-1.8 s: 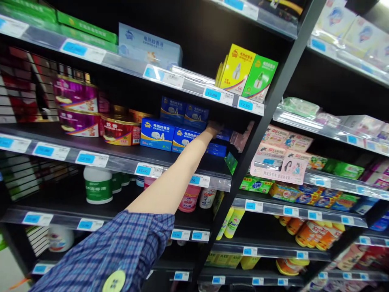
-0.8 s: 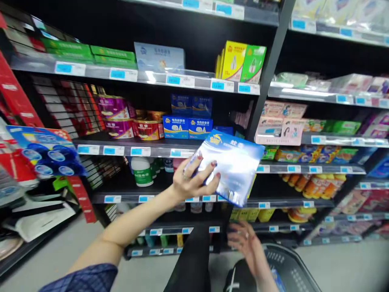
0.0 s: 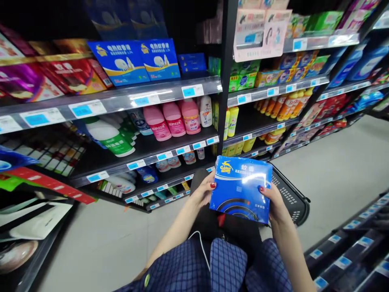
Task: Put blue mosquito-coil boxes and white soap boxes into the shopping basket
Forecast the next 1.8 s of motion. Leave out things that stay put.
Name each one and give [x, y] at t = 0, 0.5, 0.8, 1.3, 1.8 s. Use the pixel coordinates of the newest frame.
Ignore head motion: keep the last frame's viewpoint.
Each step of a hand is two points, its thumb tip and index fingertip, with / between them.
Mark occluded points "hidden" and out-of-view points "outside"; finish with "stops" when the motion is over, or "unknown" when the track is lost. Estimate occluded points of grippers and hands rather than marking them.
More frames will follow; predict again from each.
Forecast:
blue mosquito-coil box: [241, 189] [232, 178] [242, 173] [288, 167] [287, 168]
blue mosquito-coil box: hidden [208, 169] [206, 180] [203, 192] [204, 192]
left hand: [219, 184]/[227, 168] [213, 174]/[213, 172] unknown
right hand: [258, 185]/[252, 170] [246, 168]/[242, 167] [256, 164]/[251, 167] [263, 162]/[265, 165] [261, 162]/[260, 166]

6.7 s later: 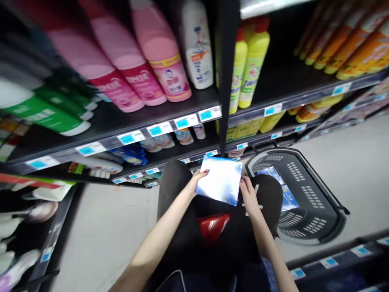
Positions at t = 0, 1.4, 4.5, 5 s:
blue mosquito-coil box: [219, 180] [281, 225] [281, 192] [282, 196]
blue mosquito-coil box: hidden [212, 171] [193, 161] [193, 161]
left hand: [208, 172]/[208, 171] [201, 163]/[205, 164] [188, 156]/[184, 162] [189, 157]/[185, 161]
right hand: [239, 181]/[237, 179] [254, 192]/[244, 198] [264, 184]/[273, 178] [269, 201]/[284, 194]

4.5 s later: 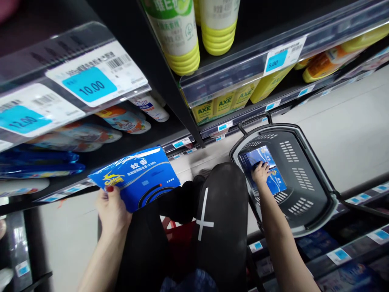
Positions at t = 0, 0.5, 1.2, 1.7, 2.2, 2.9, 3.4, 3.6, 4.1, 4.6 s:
blue mosquito-coil box: [272, 178] [272, 180] [270, 184] [274, 209] stops
blue mosquito-coil box: [137, 178] [137, 178] [145, 175] [152, 201] [158, 213] [166, 204] [157, 206] [155, 211] [167, 194] [152, 215]
left hand: [114, 181]/[121, 181] [117, 180]/[122, 178] [117, 177]/[125, 173] [101, 213]/[135, 182] [118, 224]/[146, 197] [135, 206]/[155, 190] [137, 226]/[146, 201] [141, 224]/[140, 209] [130, 205]/[132, 169] [108, 227]/[130, 195]
right hand: [253, 170]/[263, 162] [258, 186]/[274, 178] [274, 174]/[283, 171] [166, 182]/[177, 164] [174, 195]/[182, 176] [182, 186]/[189, 177] [174, 209]/[187, 185] [175, 220]/[182, 189] [178, 205]/[192, 166] [171, 216]/[182, 206]

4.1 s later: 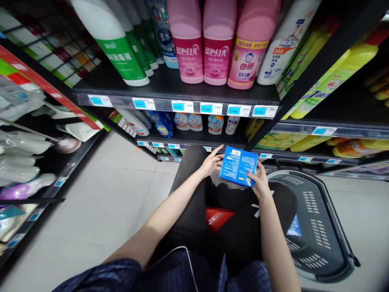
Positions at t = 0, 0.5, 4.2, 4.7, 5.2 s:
left hand: [224, 159]/[225, 146] [220, 161]/[228, 154] unknown
right hand: [247, 172]/[254, 160] [243, 175]/[249, 174] unknown

